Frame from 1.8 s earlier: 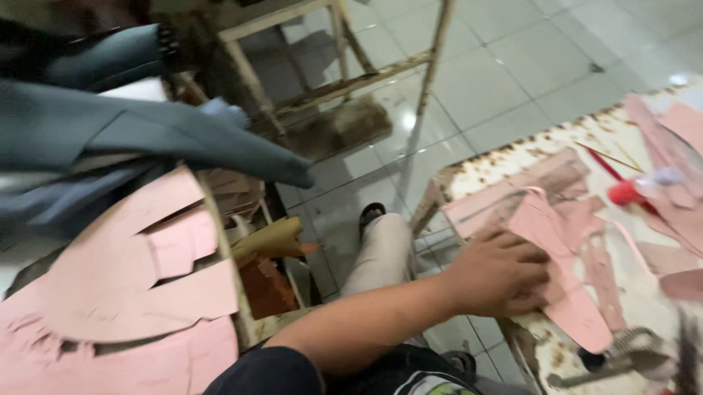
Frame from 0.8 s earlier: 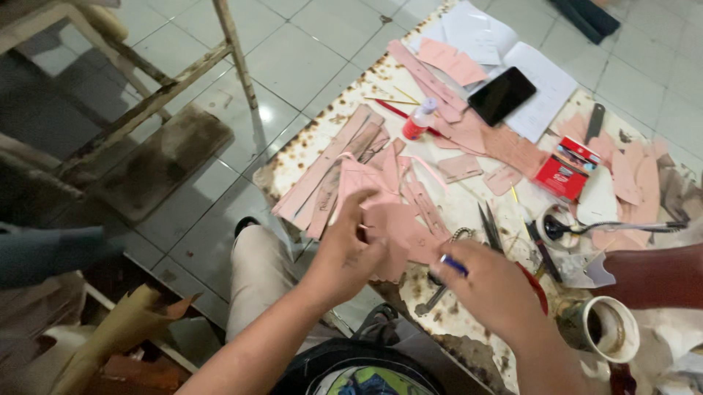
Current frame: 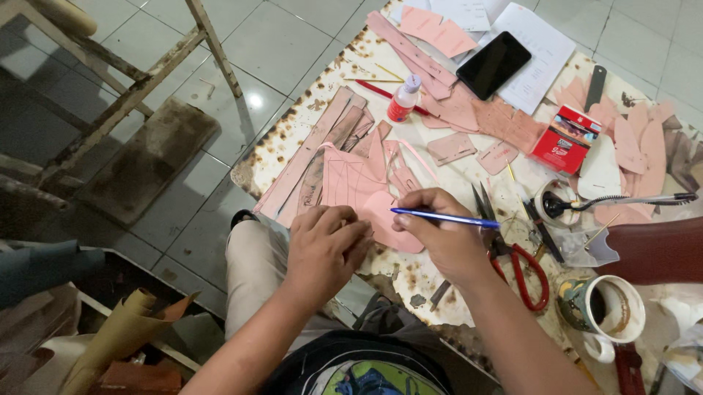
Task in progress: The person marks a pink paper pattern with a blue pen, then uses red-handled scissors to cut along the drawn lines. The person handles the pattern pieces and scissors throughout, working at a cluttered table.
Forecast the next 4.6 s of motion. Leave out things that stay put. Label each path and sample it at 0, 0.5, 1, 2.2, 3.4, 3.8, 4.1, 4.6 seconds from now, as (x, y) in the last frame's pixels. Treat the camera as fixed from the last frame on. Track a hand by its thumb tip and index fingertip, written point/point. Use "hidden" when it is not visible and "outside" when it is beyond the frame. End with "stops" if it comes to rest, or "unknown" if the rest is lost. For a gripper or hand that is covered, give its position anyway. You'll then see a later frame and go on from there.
blue ballpoint pen: (445, 217) (423, 223) (413, 217) (413, 219) (416, 217) (416, 217) (416, 218) (423, 214)
small rounded pink pattern piece: (390, 223) (375, 217) (372, 211) (372, 210) (371, 210) (372, 208) (372, 209) (375, 217)
left hand: (369, 240)/(367, 227) (360, 239)/(360, 227) (356, 242)/(358, 226) (357, 238)/(358, 225) (359, 244)/(359, 225) stops
right hand: (406, 217)/(407, 207) (388, 223)/(387, 215) (375, 230)/(380, 223) (379, 230)/(382, 224) (380, 223)/(384, 216) (380, 223)/(383, 217) (385, 222)/(385, 214) (389, 219)/(389, 210)

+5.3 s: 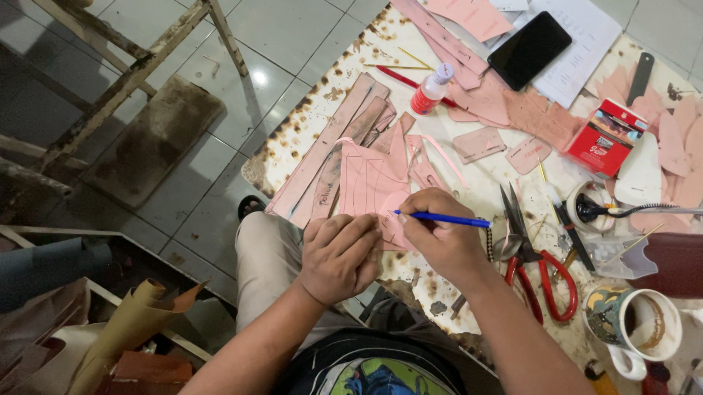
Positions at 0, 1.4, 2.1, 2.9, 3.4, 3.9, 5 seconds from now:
blue ballpoint pen: (442, 218) (459, 212) (438, 231) (497, 251) (440, 248) (467, 239) (462, 230)
small rounded pink pattern piece: (394, 219) (401, 221) (408, 218) (448, 212) (407, 215) stops
right hand: (408, 220)/(409, 213) (412, 210)/(416, 200) (409, 236)/(426, 197) (457, 242)/(460, 205) (406, 243)/(437, 213) (426, 233)/(422, 220) (419, 230)/(422, 224)

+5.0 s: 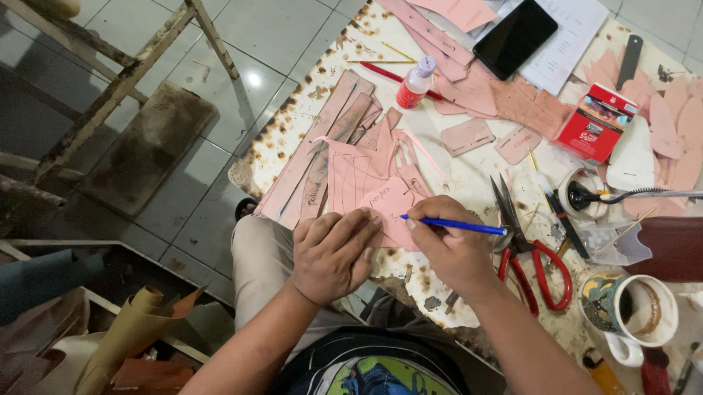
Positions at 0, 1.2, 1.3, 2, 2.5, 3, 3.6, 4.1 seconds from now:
blue ballpoint pen: (454, 224) (419, 214) (442, 225) (445, 202) (434, 219) stops
right hand: (411, 226)/(413, 219) (407, 246)/(429, 208) (413, 238)/(423, 219) (410, 212)/(406, 205) (395, 225)/(398, 218) (397, 226)/(400, 219) (399, 224)/(402, 216) (400, 221)/(401, 213)

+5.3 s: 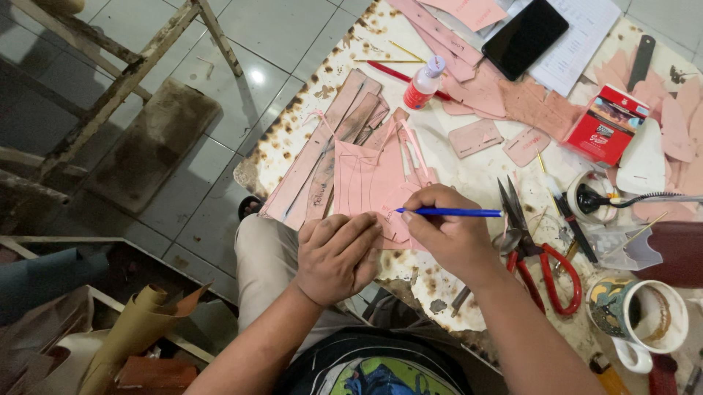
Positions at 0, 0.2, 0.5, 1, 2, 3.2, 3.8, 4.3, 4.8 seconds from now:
blue ballpoint pen: (448, 212) (446, 213) (447, 214) (448, 214) (478, 203) (556, 223) (464, 224) (451, 228) (449, 231)
small rounded pink pattern piece: (394, 217) (394, 218) (394, 217) (396, 217) (410, 218) (502, 181) (493, 182) stops
small rounded pink pattern piece: hidden hidden hidden hidden hidden (428, 215) (419, 238) (407, 227) (406, 227)
left hand: (373, 246)/(378, 223) (373, 247)/(377, 223) (373, 247)/(378, 224) (373, 246)/(378, 223) (373, 248)/(378, 224) (390, 244)/(391, 213) (390, 248)/(395, 232) (387, 247)/(389, 237) (387, 246)/(388, 237)
right hand: (408, 218)/(412, 210) (408, 218)/(411, 210) (410, 217)/(413, 211) (409, 215)/(412, 208) (428, 205)/(431, 197) (526, 194)/(550, 186) (420, 223)/(421, 214) (409, 234)/(413, 229) (410, 236)/(414, 229)

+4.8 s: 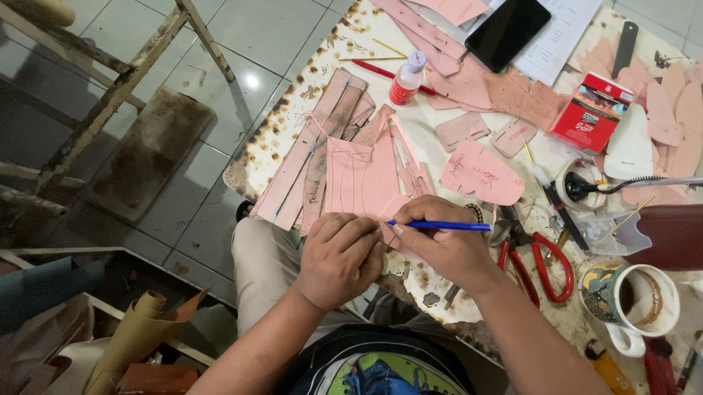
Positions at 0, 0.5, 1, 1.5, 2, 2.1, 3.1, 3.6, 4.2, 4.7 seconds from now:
blue ballpoint pen: (439, 225) (441, 226) (443, 224) (450, 220) stops
right hand: (401, 231)/(405, 224) (402, 228)/(407, 224) (401, 226)/(408, 223) (408, 222)/(413, 216) stops

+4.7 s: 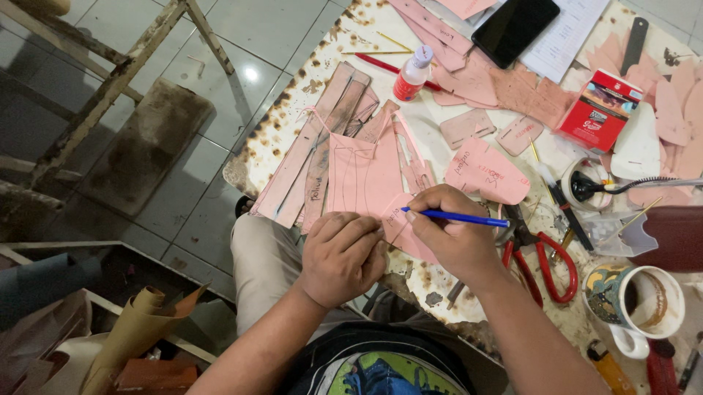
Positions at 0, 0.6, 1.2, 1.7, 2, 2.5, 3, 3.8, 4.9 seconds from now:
blue ballpoint pen: (456, 216) (448, 229) (463, 252) (478, 239) (445, 218) (444, 218) (447, 219) (446, 218) (450, 212)
small rounded pink pattern piece: (408, 228) (411, 224) (428, 217) (411, 223) (396, 215) (396, 212) (395, 214) (396, 215) (401, 219)
right hand: (412, 217)/(418, 212) (425, 217)/(433, 195) (421, 235)/(445, 217) (429, 223)/(424, 203) (404, 223)/(406, 215) (401, 228)/(406, 222) (403, 222)/(409, 220) (403, 220)/(410, 217) (411, 217)/(414, 211)

